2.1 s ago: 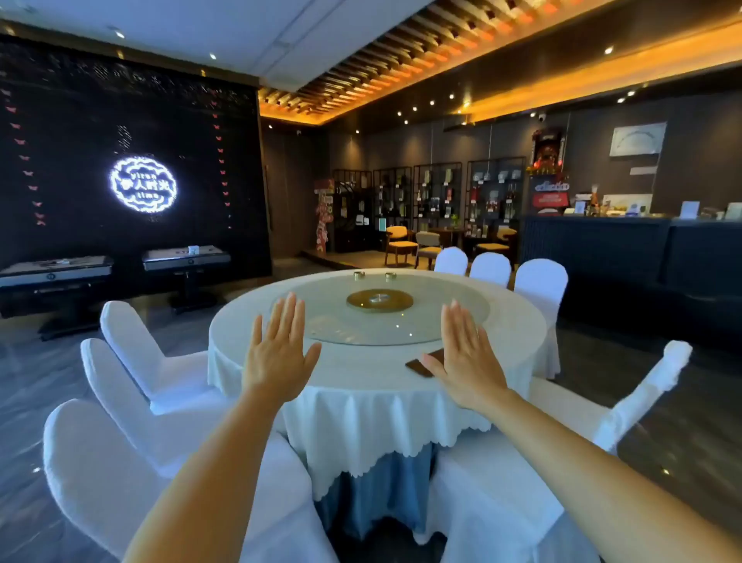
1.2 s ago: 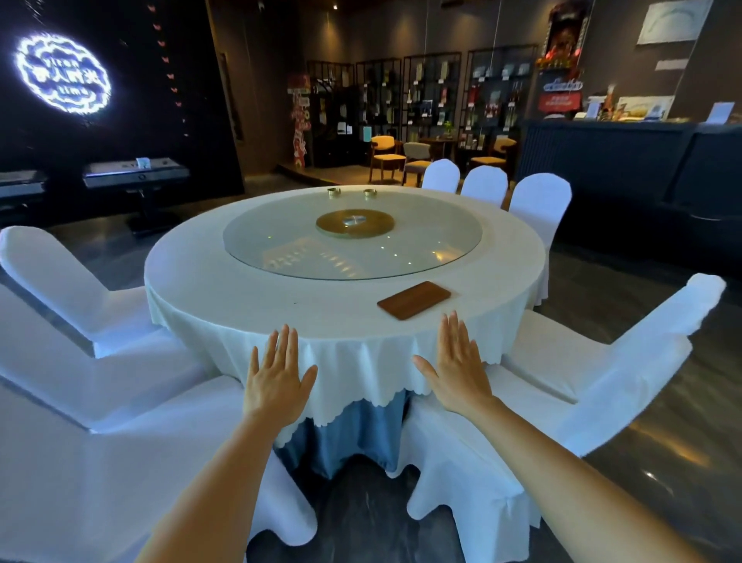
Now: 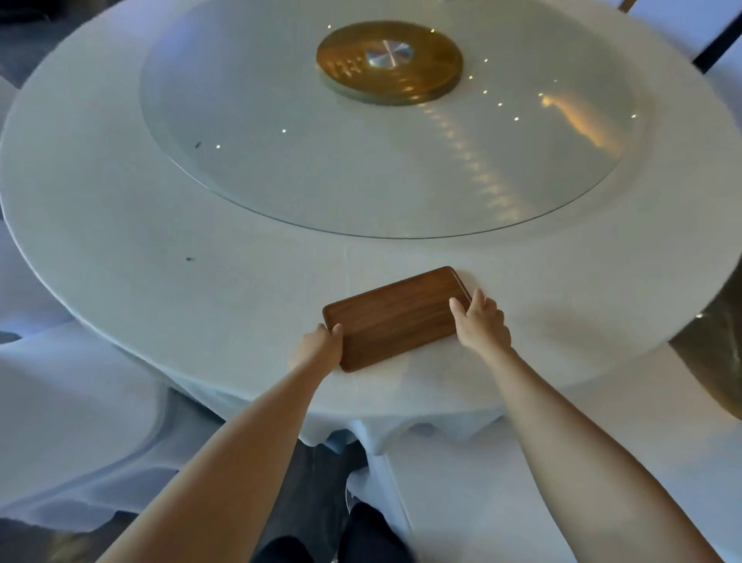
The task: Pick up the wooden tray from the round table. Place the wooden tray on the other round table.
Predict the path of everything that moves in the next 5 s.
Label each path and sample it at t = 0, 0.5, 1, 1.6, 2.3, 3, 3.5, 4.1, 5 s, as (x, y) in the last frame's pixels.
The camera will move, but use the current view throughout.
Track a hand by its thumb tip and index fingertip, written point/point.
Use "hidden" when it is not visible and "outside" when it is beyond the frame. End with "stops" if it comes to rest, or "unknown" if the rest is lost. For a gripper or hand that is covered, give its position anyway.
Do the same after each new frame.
rectangular wooden tray: (397, 318) (387, 322) (208, 352) outside hidden hidden outside outside outside
left hand: (334, 327)/(327, 342) (325, 319)/(311, 340) (104, 385)/(101, 413) outside unknown
right hand: (454, 299)/(477, 295) (445, 289)/(465, 296) (277, 292)/(294, 295) outside outside outside outside outside outside

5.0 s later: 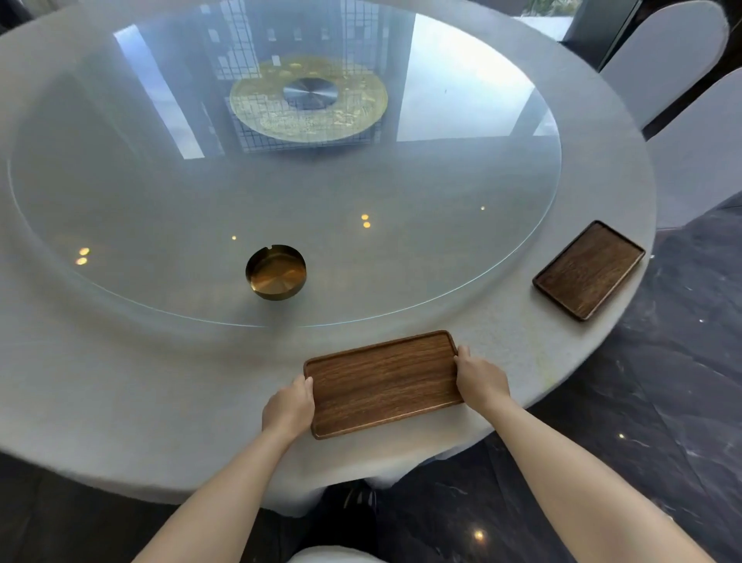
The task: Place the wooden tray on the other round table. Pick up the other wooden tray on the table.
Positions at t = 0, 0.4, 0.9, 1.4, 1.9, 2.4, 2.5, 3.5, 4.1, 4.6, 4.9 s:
dark rectangular wooden tray: (589, 269) (589, 269) (589, 269) (589, 269) (584, 272) (569, 274) (561, 275) (386, 368) (386, 382) stops
left hand: (306, 375)/(302, 388) (304, 368)/(298, 393) (425, 311)/(416, 328) (548, 290)/(540, 306) (551, 294)/(553, 314) (523, 281)/(508, 298) (511, 279)/(497, 298) (307, 373)/(300, 391) (307, 386)/(296, 400) (316, 381)/(301, 404) (317, 378)/(302, 401)
right hand: (461, 355)/(461, 362) (459, 351)/(462, 357) (528, 295)/(531, 301) (623, 246)/(622, 246) (625, 240)/(626, 241) (627, 248)/(624, 259) (620, 247)/(617, 262) (459, 338)/(463, 358) (455, 358)/(462, 374) (442, 354)/(449, 362) (445, 356)/(449, 364)

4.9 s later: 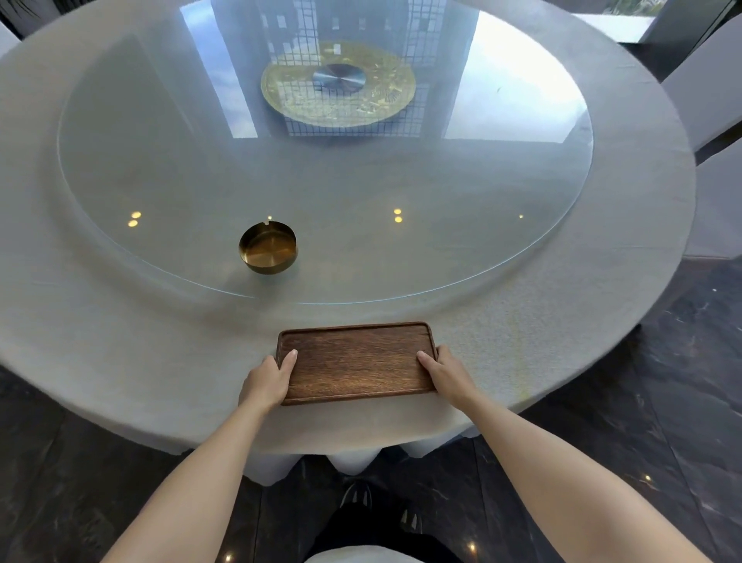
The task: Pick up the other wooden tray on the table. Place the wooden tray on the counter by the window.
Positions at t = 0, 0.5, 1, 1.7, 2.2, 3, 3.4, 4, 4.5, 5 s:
dark rectangular wooden tray: (356, 362) (465, 337) outside outside outside outside outside outside outside outside
left hand: (291, 352)/(277, 372) (407, 301)/(390, 320) (721, 266)/(682, 290) outside outside outside outside outside outside outside
right hand: (419, 350)/(423, 360) (538, 350)/(535, 362) outside outside outside outside outside outside outside outside

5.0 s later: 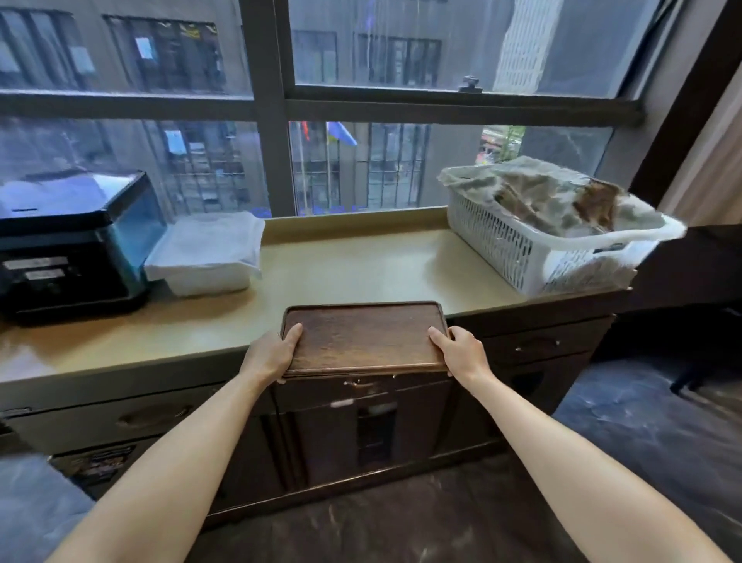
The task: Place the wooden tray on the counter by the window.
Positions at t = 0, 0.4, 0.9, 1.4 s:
dark rectangular wooden tray: (364, 338) (366, 272) (357, 242) (351, 239)
left hand: (302, 322)/(291, 350) (322, 264)/(316, 284) (320, 237)/(313, 253) (317, 235)/(309, 250)
right hand: (428, 326)/(437, 345) (407, 264)/(415, 276) (388, 233)/(392, 243) (379, 229)/(385, 240)

